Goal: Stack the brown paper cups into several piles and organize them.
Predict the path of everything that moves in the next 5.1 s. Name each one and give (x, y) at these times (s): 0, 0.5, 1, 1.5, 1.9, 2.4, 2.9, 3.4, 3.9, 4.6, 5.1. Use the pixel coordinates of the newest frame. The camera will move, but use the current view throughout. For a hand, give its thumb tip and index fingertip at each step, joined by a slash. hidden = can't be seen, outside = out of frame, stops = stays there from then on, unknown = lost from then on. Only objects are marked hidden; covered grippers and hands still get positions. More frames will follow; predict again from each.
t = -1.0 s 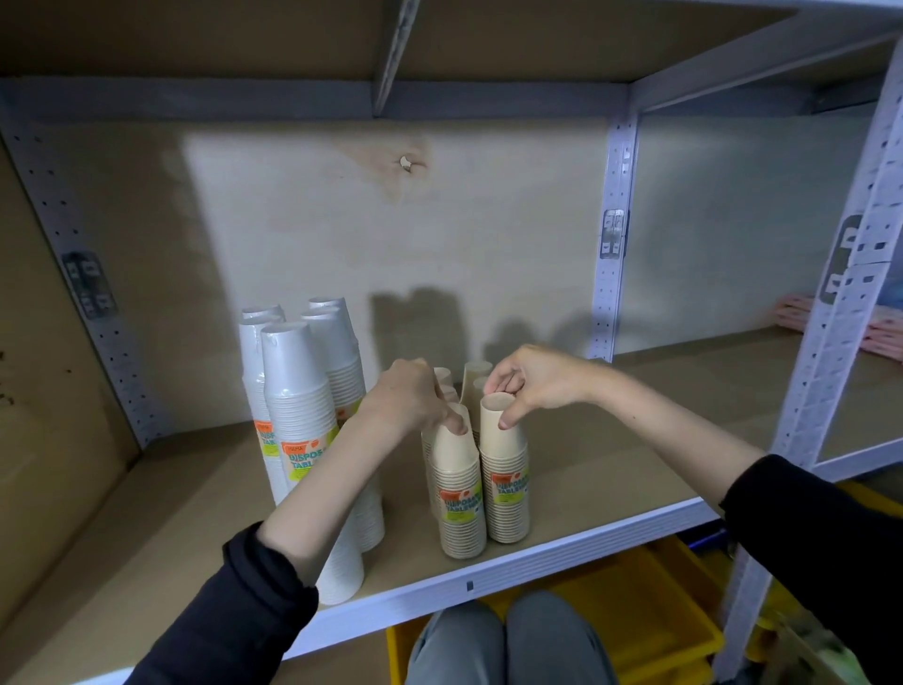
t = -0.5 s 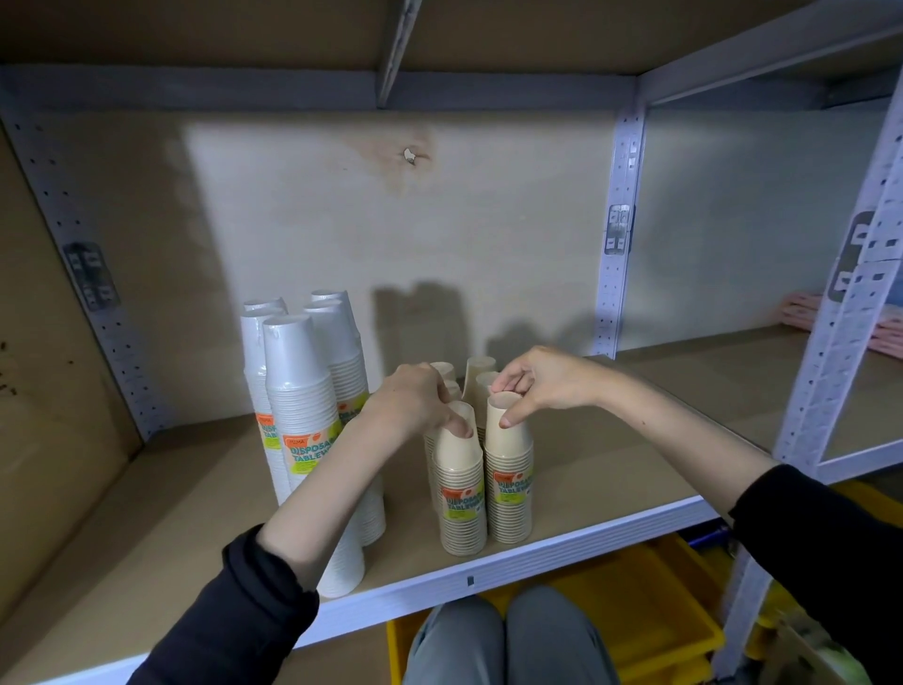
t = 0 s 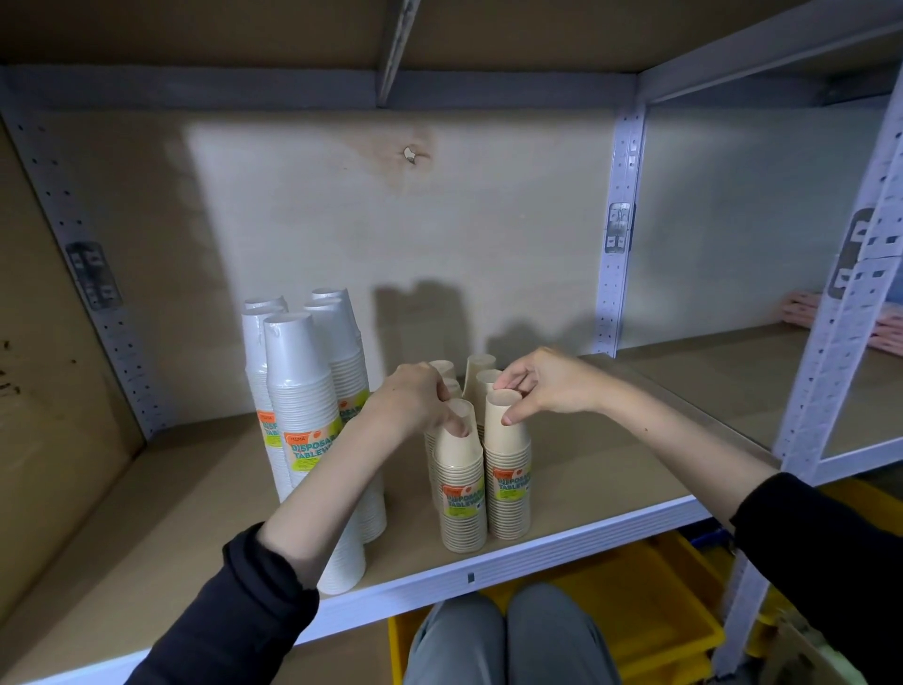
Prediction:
left hand: (467, 425)/(445, 397) (467, 447)/(431, 392) (477, 547)/(417, 477) (484, 541)/(429, 485) (484, 545)/(428, 483) (477, 547)/(431, 488) (441, 652)/(423, 582) outside/(373, 639) (306, 591)/(273, 546) (320, 573)/(284, 513) (321, 575)/(298, 509)
right hand: (502, 424)/(493, 391) (520, 428)/(520, 385) (508, 538)/(525, 460) (488, 550)/(505, 475) (490, 552)/(507, 472) (504, 555)/(520, 477) (514, 614)/(521, 570) (412, 647)/(417, 603) (337, 599)/(383, 507) (328, 589)/(383, 490) (328, 590)/(381, 493)

